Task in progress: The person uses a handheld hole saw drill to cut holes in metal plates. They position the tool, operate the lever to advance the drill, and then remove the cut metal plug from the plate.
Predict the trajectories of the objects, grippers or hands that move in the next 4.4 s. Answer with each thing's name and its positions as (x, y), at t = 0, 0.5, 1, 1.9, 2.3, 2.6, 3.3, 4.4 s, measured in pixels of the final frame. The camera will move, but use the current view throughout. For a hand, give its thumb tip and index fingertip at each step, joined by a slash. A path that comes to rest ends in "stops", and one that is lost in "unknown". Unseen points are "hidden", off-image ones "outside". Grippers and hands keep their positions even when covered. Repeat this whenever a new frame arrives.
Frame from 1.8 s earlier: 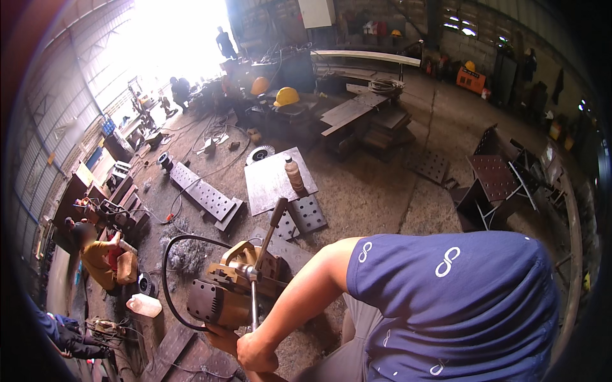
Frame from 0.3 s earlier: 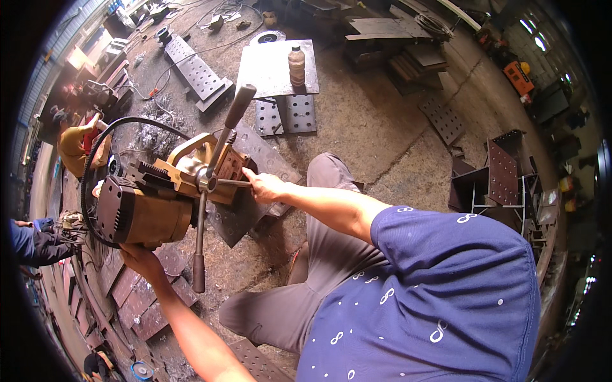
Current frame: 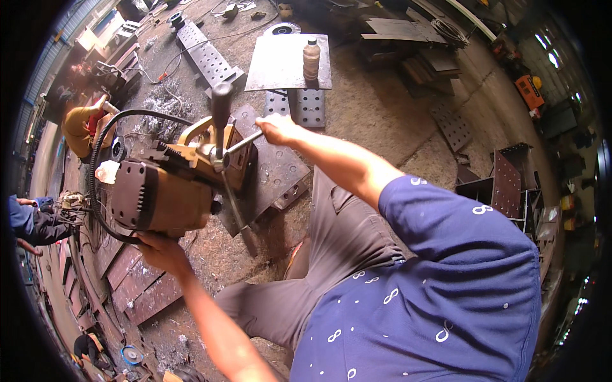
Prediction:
yellow and black magnetic drill: (184, 181) (177, 194) (181, 204) (190, 201) stops
left hand: (138, 230)/(145, 226) (127, 234)/(136, 229) (138, 254)/(145, 248) (168, 253)/(173, 246) stops
right hand: (266, 129)/(262, 129) (280, 156)/(278, 152) (271, 148)/(266, 144) (260, 119)/(256, 111) (264, 116)/(256, 108) (263, 117)/(254, 108) (239, 121)/(281, 106) (232, 130)/(236, 132)

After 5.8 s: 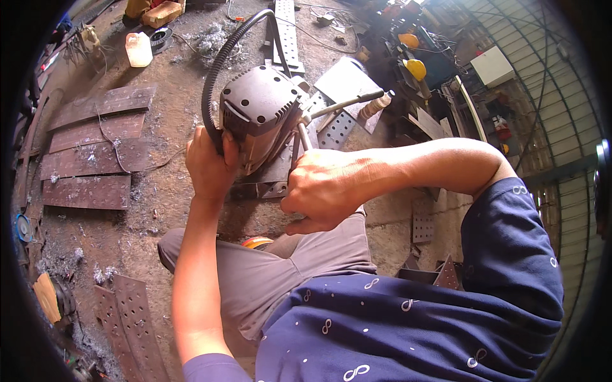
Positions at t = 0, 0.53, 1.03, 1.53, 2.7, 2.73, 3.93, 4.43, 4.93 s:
yellow and black magnetic drill: (265, 117) (265, 114) (265, 115) (264, 115) (264, 120) (264, 120) (272, 113) (244, 109) (242, 110)
left hand: (229, 133)/(220, 133) (230, 133)/(222, 133) (229, 133)/(221, 136) (228, 135)/(220, 136) (228, 137)/(220, 140) (229, 137)/(220, 140) (207, 128)/(205, 130) (192, 112)/(186, 110) (192, 114)/(189, 117)
right hand: (298, 230)/(311, 205) (296, 233)/(313, 207) (293, 233)/(309, 209) (295, 234)/(307, 212) (287, 244)/(300, 219) (287, 244)/(300, 219) (365, 82)/(359, 66) (289, 152)/(299, 127) (305, 141)/(299, 127)

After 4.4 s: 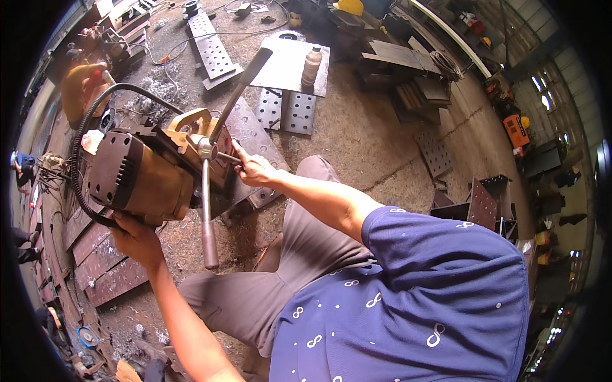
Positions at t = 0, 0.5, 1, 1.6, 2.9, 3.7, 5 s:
yellow and black magnetic drill: (164, 167) (164, 169) (164, 164) (186, 151) (198, 149) (207, 149) (204, 152)
left hand: (117, 210)/(120, 205) (118, 213)/(124, 209) (106, 201)/(116, 200) (131, 184)/(139, 187) (153, 179)/(159, 180) (162, 185)/(168, 186) (161, 189)/(165, 188)
right hand: (238, 167)/(235, 139) (249, 148)/(238, 138) (269, 121)/(265, 120) (286, 99)/(281, 95) (276, 143)/(276, 137) (293, 98)/(285, 86) (263, 96)/(263, 107)

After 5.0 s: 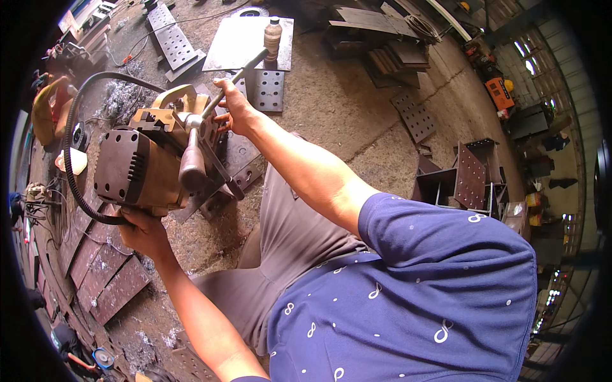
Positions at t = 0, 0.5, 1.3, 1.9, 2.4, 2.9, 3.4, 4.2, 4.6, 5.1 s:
yellow and black magnetic drill: (161, 156) (160, 155) (161, 155) (164, 154) (140, 162) (144, 155) stops
left hand: (124, 206)/(129, 203) (124, 205)/(128, 201) (125, 206)/(127, 200) (143, 199)/(146, 201) (151, 187)/(150, 198) stops
right hand: (215, 82)/(220, 93) (217, 80)/(220, 90) (218, 80)/(221, 91) (223, 72)/(239, 71) (208, 269)/(188, 248) (234, 260)/(233, 230) (235, 259)/(234, 233) (231, 258)/(230, 237) (234, 256)/(232, 236) (235, 254)/(230, 239)

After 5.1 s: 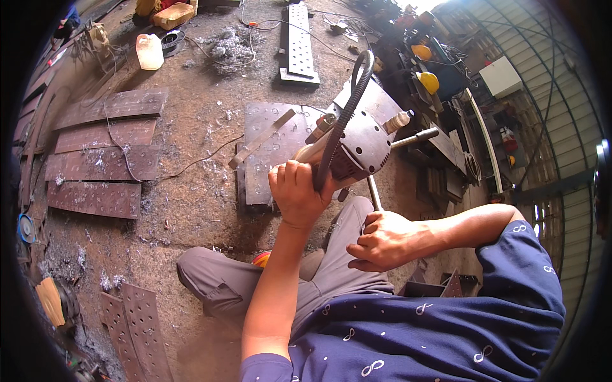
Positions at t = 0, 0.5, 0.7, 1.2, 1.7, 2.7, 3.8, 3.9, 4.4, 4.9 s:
yellow and black magnetic drill: (350, 146) (350, 146) (350, 147) (350, 147) (350, 146) (362, 152) (306, 134) (308, 135) (307, 137) (303, 142)
left hand: (331, 170)/(309, 173) (331, 171)/(308, 172) (330, 171)/(308, 172) (329, 170)/(309, 172) (329, 169)/(310, 171) (290, 158)/(279, 160) (271, 133)/(254, 134) (274, 133)/(256, 134) (281, 133)/(260, 132) (270, 147)/(252, 140)
right hand: (357, 264)/(364, 251) (354, 266)/(364, 251) (353, 265)/(363, 251) (351, 265)/(358, 252) (350, 265)/(356, 252) (432, 137)/(438, 124) (339, 155)/(330, 161) (340, 155)/(331, 161) (344, 154)/(330, 162) (337, 159)/(337, 170)

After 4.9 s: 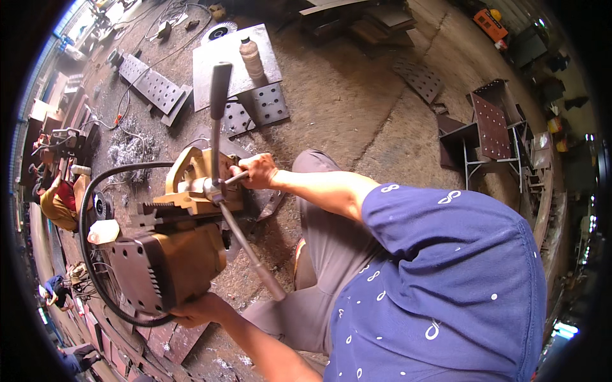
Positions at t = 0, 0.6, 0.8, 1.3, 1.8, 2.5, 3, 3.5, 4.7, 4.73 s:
yellow and black magnetic drill: (182, 234) (146, 180) (145, 186) (154, 182) (154, 165) (149, 170) (150, 167) (157, 158) (158, 161) (154, 163)
thin flat metal strip: hidden hidden (160, 259) (200, 239) (224, 231) (267, 216) (236, 258) (181, 239) (226, 260) (231, 252)
left hand: (162, 305)/(161, 294) (118, 241)/(123, 232) (165, 261)/(169, 261) (209, 248)/(206, 250) (239, 241)/(252, 241) (282, 253)/(286, 259) (251, 270)/(258, 272) (205, 241)/(214, 245) (246, 271)/(255, 273) (248, 269)/(257, 272)
right hand: (232, 172)/(245, 173) (209, 138)/(215, 138) (211, 147)/(218, 146) (212, 160)/(222, 163) (212, 155)/(223, 156) (213, 155)/(222, 159) (213, 154)/(223, 157) stops

